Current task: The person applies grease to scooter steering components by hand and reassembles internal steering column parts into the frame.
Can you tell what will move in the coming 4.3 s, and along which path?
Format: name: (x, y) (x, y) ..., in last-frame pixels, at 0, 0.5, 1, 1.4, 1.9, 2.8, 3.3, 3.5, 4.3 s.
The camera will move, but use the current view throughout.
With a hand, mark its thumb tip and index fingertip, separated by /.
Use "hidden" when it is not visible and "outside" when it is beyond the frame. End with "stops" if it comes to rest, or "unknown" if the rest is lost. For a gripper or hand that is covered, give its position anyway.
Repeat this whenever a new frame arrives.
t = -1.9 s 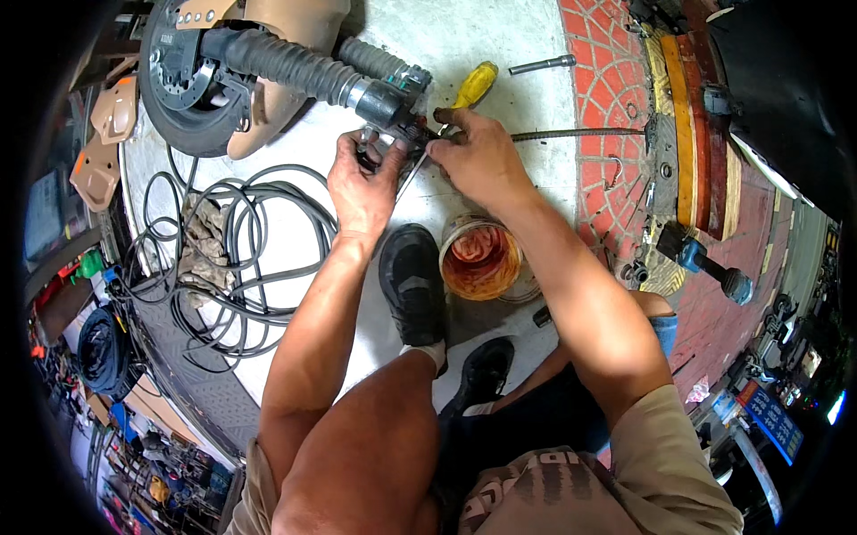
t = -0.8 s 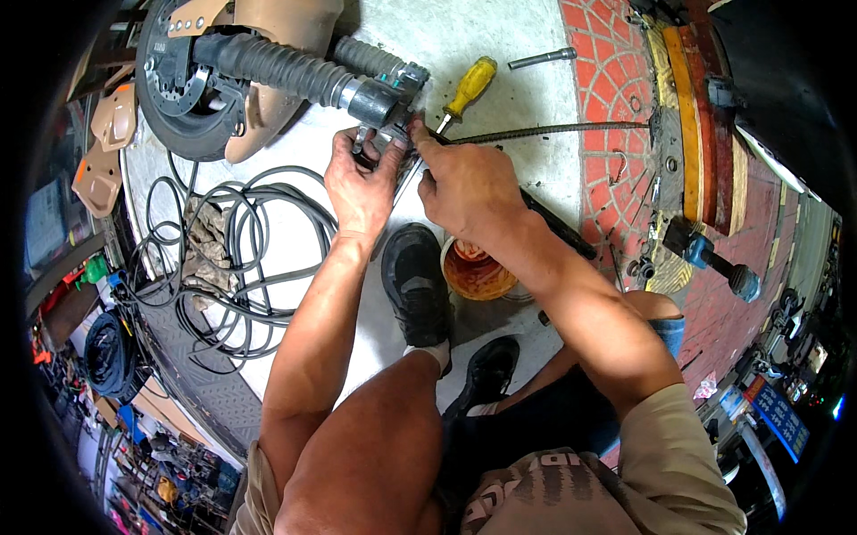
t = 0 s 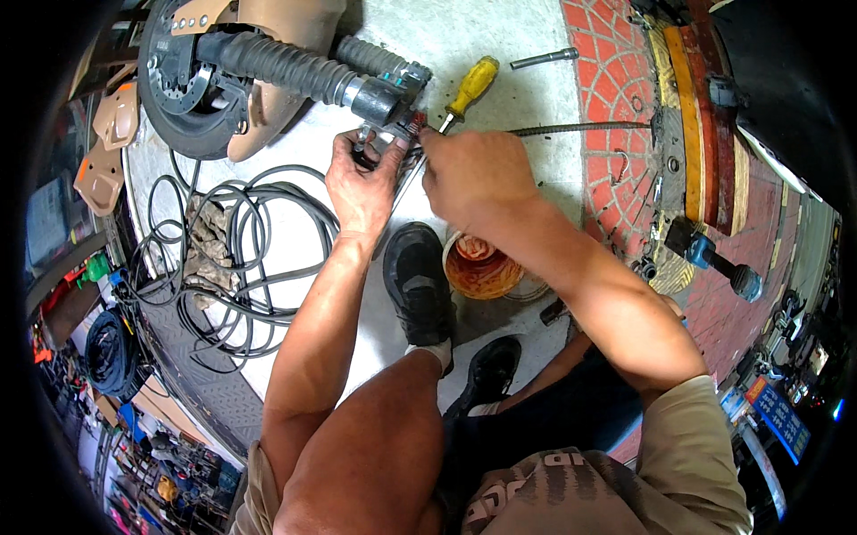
right hand: (443, 172)/(439, 145) (429, 133)/(430, 115) (433, 143)/(432, 118) (434, 172)/(430, 124) (438, 153)/(442, 114) (422, 176)/(432, 118) (433, 144)/(436, 110) (421, 156)/(423, 119) (434, 150)/(429, 118)

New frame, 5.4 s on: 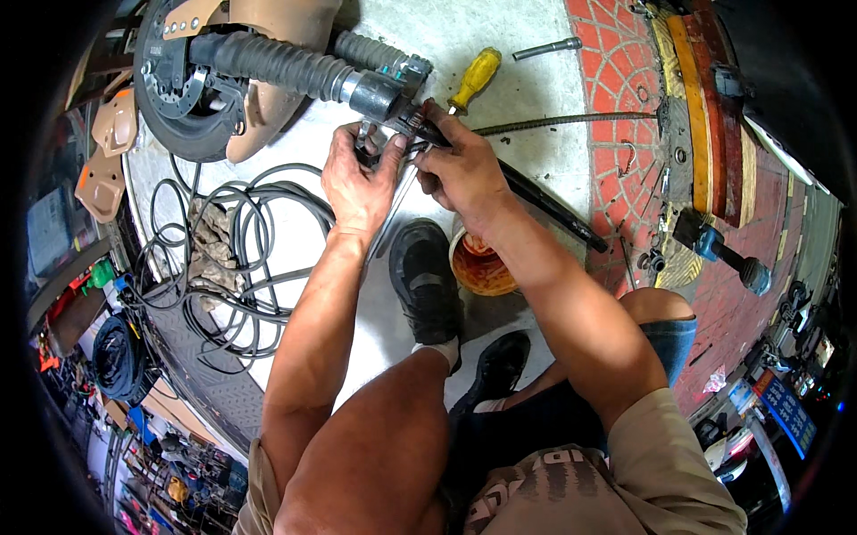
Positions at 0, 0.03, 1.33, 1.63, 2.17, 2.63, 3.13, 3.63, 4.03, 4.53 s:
left hand: (402, 142)/(370, 136) (402, 141)/(370, 135) (402, 139)/(372, 136) (399, 139)/(372, 136) (401, 139)/(376, 136) (398, 138)/(372, 137) (402, 140)/(372, 137) (393, 138)/(366, 139) (399, 166)/(386, 182) (397, 161)/(399, 181)
right hand: (422, 161)/(424, 112) (423, 162)/(426, 112) (443, 173)/(431, 117) (436, 136)/(426, 101) (424, 163)/(429, 106) (439, 171)/(437, 129) (438, 166)/(431, 126) (429, 186)/(423, 126) (435, 185)/(435, 120) (443, 168)/(440, 122)

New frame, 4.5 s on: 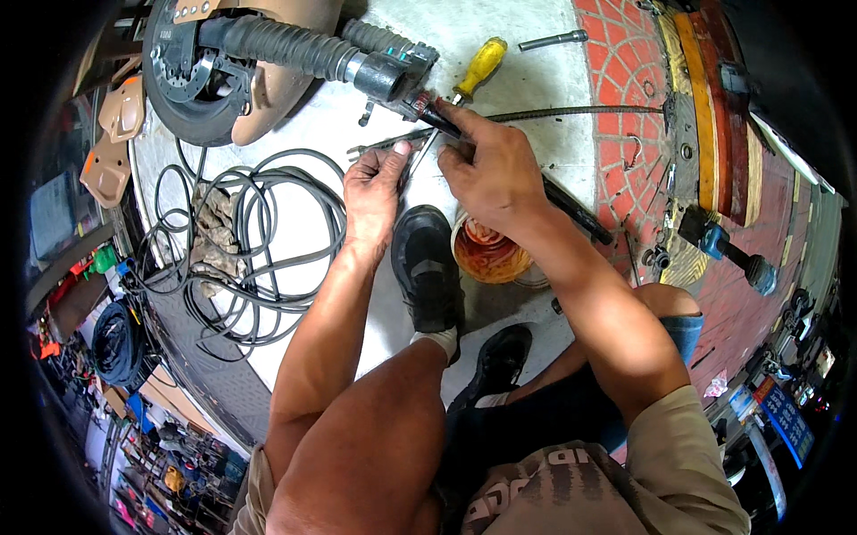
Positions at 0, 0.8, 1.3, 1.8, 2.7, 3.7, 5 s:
left hand: (401, 146)/(403, 166) (421, 139)/(441, 168) (423, 146)/(442, 158) (430, 170)/(415, 194) (418, 181)/(417, 196) (419, 178)/(408, 207) (421, 175)/(409, 205)
right hand: (447, 152)/(445, 107) (462, 162)/(447, 121) (443, 183)/(431, 128) (450, 163)/(458, 116) (410, 151)/(435, 96) (446, 155)/(440, 108) (439, 108)/(446, 104)

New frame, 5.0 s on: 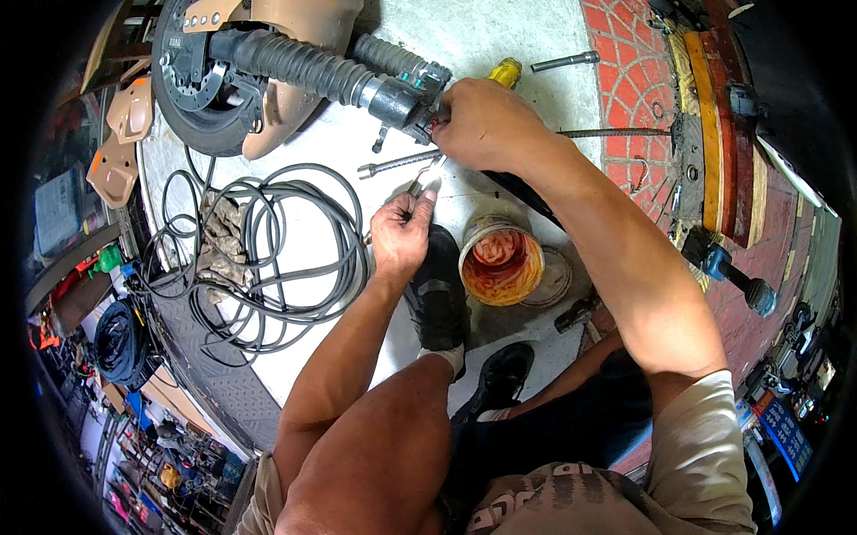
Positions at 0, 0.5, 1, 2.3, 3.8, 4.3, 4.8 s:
scooter front fork assembly with wheel, tan fender and black steering stem: (340, 80) (340, 80) (340, 80) (328, 81) (366, 69) (362, 66) (347, 44)
left hand: (430, 195)/(417, 225) (432, 196)/(420, 222) (427, 192)/(416, 219) (376, 7)/(334, 14) (394, 10)/(370, 13) (401, 11)/(376, 15) outside
right hand: (450, 131)/(457, 126) (465, 141)/(478, 138) (439, 157)/(441, 126) (444, 170)/(445, 129) (454, 238)/(475, 244) (467, 244)/(476, 248) (414, 188)/(416, 184)

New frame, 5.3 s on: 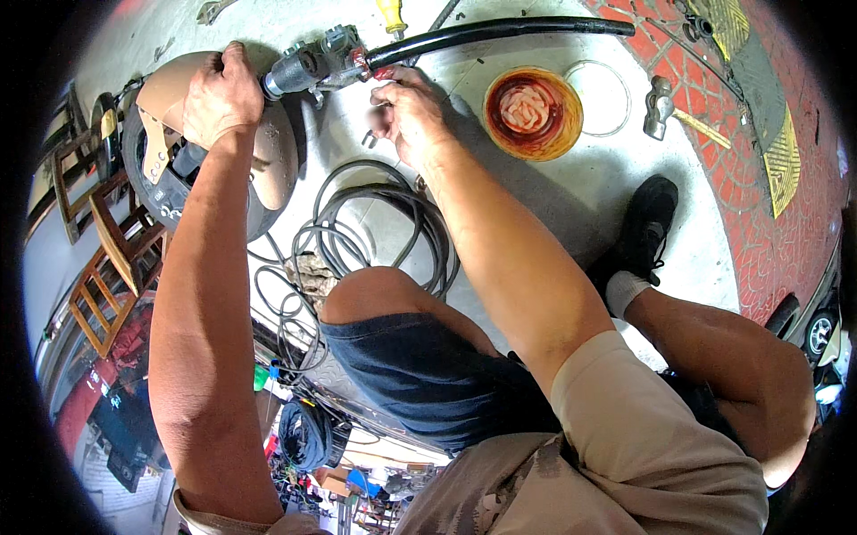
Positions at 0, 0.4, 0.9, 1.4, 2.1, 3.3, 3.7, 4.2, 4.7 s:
right hand: (377, 94)/(383, 76) (376, 87)/(378, 73) (370, 98)/(374, 87) (346, 91)/(348, 87) (367, 110)/(376, 84) (385, 64)/(377, 71) (394, 97)/(385, 70) (394, 96)/(377, 57) (419, 111)/(382, 61)

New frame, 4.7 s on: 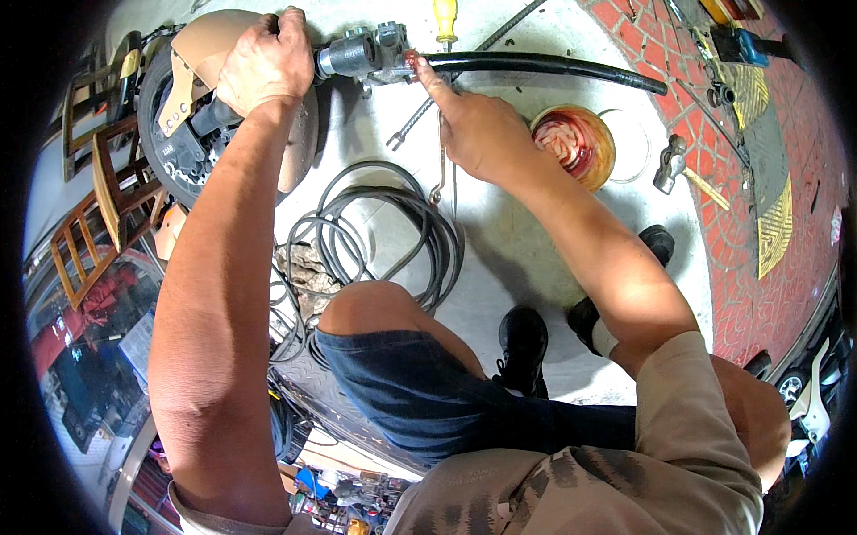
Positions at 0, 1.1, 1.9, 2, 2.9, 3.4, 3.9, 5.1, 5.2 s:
left hand: (294, 8)/(273, 20) (291, 10)/(268, 19) (295, 8)/(277, 19) (297, 7)/(278, 18) (304, 14)/(291, 34) (302, 17)/(287, 36) (305, 17)/(289, 37) (285, 33)/(281, 60) (282, 35)/(278, 57)
right hand: (452, 126)/(427, 69) (465, 122)/(424, 73) (429, 159)/(438, 105) (427, 170)/(438, 114) (523, 185)/(547, 152) (526, 183)/(549, 160) outside/(467, 13) (440, 81)/(448, 93) (444, 83)/(444, 96)

